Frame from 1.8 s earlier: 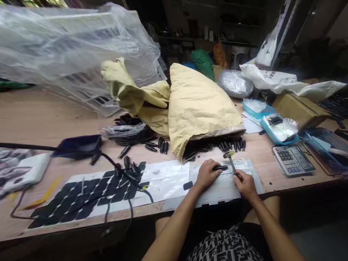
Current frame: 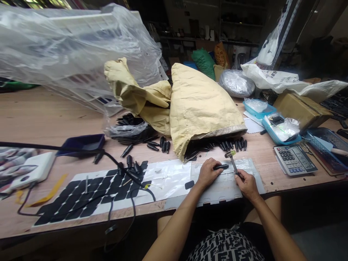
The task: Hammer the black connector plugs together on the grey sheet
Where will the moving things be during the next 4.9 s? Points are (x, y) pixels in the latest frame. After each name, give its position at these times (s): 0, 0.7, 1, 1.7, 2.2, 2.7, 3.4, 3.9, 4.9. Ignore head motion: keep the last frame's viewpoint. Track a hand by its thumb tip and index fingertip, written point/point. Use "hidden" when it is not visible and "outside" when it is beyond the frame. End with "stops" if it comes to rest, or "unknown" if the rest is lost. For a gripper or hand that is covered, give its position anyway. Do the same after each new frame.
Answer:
small hammer with yellow tip: (235, 167) (236, 174) (234, 173) (242, 163) (242, 163) (242, 163) (241, 166) (235, 172) (244, 164)
black connector plug: (221, 167) (221, 166) (221, 166) (229, 217) hidden hidden hidden hidden hidden
black connector plug: hidden hidden hidden hidden hidden (194, 155) (220, 167) (220, 166) (236, 207)
left hand: (221, 169)/(221, 166) (221, 168)/(222, 166) (221, 169)/(222, 166) (228, 221)/(230, 216) (229, 209)/(231, 204) (196, 157)/(193, 155) (220, 168)/(219, 166) (221, 168)/(221, 165) (232, 208)/(235, 203)
right hand: (236, 176)/(234, 173) (237, 182)/(233, 178) (236, 180)/(233, 177) (242, 170)/(240, 168) (241, 171)/(239, 169) (242, 170)/(240, 168) (241, 174)/(239, 171) (236, 181)/(233, 175) (243, 170)/(241, 168)

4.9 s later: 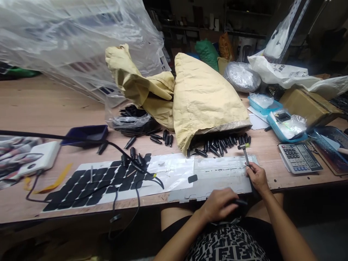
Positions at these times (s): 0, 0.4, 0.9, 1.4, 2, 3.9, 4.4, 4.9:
small hammer with yellow tip: (247, 160) (246, 161) (246, 161) (246, 161) (244, 169) (248, 160) stops
black connector plug: (201, 153) (201, 153) (201, 154) (216, 164) (225, 162) hidden hidden hidden
black connector plug: hidden hidden hidden hidden hidden (215, 152) (215, 152) (218, 159)
left hand: (235, 204)/(238, 199) (224, 215)/(228, 203) (201, 157)/(205, 152) (215, 164)/(216, 164) (225, 164)/(225, 161) (224, 215)/(226, 203) (217, 161)/(220, 157) (219, 161)/(219, 160)
right hand: (246, 167)/(244, 165) (245, 168)/(244, 167) (245, 168)/(243, 167) (246, 168)/(243, 167) (243, 175)/(241, 172) (248, 168)/(246, 166) stops

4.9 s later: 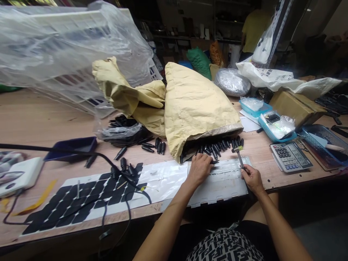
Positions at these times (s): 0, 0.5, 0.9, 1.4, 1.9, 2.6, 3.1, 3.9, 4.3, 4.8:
small hammer with yellow tip: (241, 162) (241, 163) (232, 173) (231, 173) (242, 164) (241, 162) (241, 163) (241, 164) (241, 164) (239, 169)
black connector plug: (212, 162) (218, 167) (218, 166) (217, 165) (218, 165) (221, 213) hidden hidden hidden hidden
black connector plug: hidden hidden hidden hidden (198, 152) (198, 152) (198, 152) (201, 155) (200, 159) (217, 166)
left hand: (213, 165)/(213, 163) (217, 169)/(216, 165) (217, 168)/(216, 165) (217, 167)/(217, 165) (217, 167)/(216, 164) (222, 215)/(223, 209) (223, 193)/(225, 193) (201, 158)/(199, 157) (200, 161)/(198, 161) (218, 167)/(217, 164)
right hand: (242, 170)/(239, 168) (241, 170)/(240, 169) (235, 181)/(232, 177) (233, 181)/(229, 175) (241, 170)/(240, 167) (241, 170)/(239, 168) (241, 170)/(239, 168) (241, 170)/(240, 169) (241, 170)/(240, 169) (240, 175)/(238, 170)

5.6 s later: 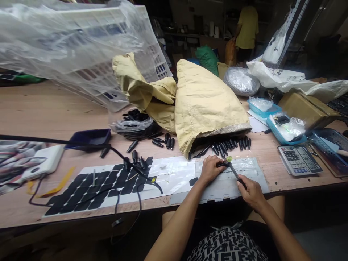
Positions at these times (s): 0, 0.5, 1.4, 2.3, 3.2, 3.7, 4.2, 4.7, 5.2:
small hammer with yellow tip: (235, 174) (255, 163) (252, 163) (251, 166) (236, 174) (254, 162) stops
black connector plug: (222, 164) (226, 171) hidden hidden hidden hidden hidden hidden hidden
black connector plug: (204, 152) (204, 152) (204, 152) (229, 165) (224, 164) (229, 164) (233, 215) hidden hidden
left hand: (225, 167)/(224, 163) (228, 174)/(227, 172) (235, 200)/(235, 201) (229, 167)/(228, 164) (227, 166)/(226, 165) (228, 167)/(227, 164) (235, 220)/(233, 215) (239, 212)/(239, 210) (224, 156)/(220, 157)
right hand: (239, 183)/(236, 176) (254, 168)/(251, 166) (251, 170)/(249, 167) (251, 174)/(249, 169) (239, 182)/(235, 174) (253, 168)/(250, 165) stops

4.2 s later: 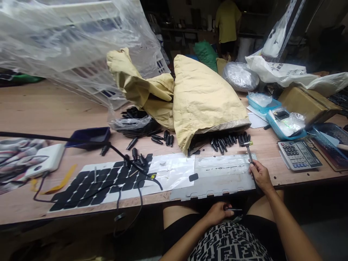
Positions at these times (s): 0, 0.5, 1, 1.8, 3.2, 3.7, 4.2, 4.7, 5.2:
small hammer with yellow tip: (251, 157) (250, 157) (251, 158) (243, 167) (250, 159) (249, 160) (249, 160) (248, 161) (242, 167)
black connector plug: (214, 147) (214, 147) (220, 148) (228, 161) (243, 212) hidden hidden hidden hidden
black connector plug: hidden hidden hidden (224, 149) (224, 149) (224, 149) (223, 146) (226, 162) (225, 160)
left hand: (235, 214)/(233, 209) (238, 206)/(239, 204) (223, 152)/(219, 153) (227, 163)/(227, 160) (240, 216)/(240, 211) (231, 216)/(229, 208) (227, 148)/(223, 151) (227, 163)/(226, 160) (226, 162)/(226, 159)
right hand: (250, 165)/(248, 161) (250, 165)/(247, 162) (251, 165)/(248, 162) (246, 175)/(243, 169) (250, 167)/(248, 164) (250, 168)/(248, 164) (250, 168)/(248, 165) (249, 169)/(247, 165) (244, 176)/(241, 169)

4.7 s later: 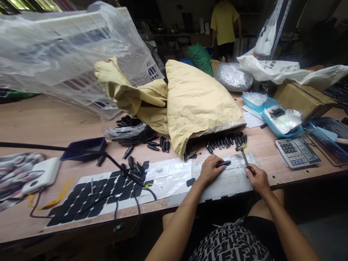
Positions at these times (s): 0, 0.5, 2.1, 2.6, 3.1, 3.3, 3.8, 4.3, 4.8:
small hammer with yellow tip: (246, 161) (240, 168) (247, 160) (247, 160) (248, 161) (247, 161) (239, 169) (238, 166) (244, 163)
black connector plug: (210, 149) (210, 149) (210, 149) (210, 149) (213, 160) (227, 161) (223, 161) (226, 161) (227, 167)
right hand: (247, 170)/(245, 165) (242, 177)/(239, 170) (248, 169)/(246, 165) (248, 169)/(246, 165) (248, 169)/(246, 165) (248, 169)/(246, 165) (243, 177)/(240, 171) (241, 175)/(238, 169) (245, 170)/(242, 166)

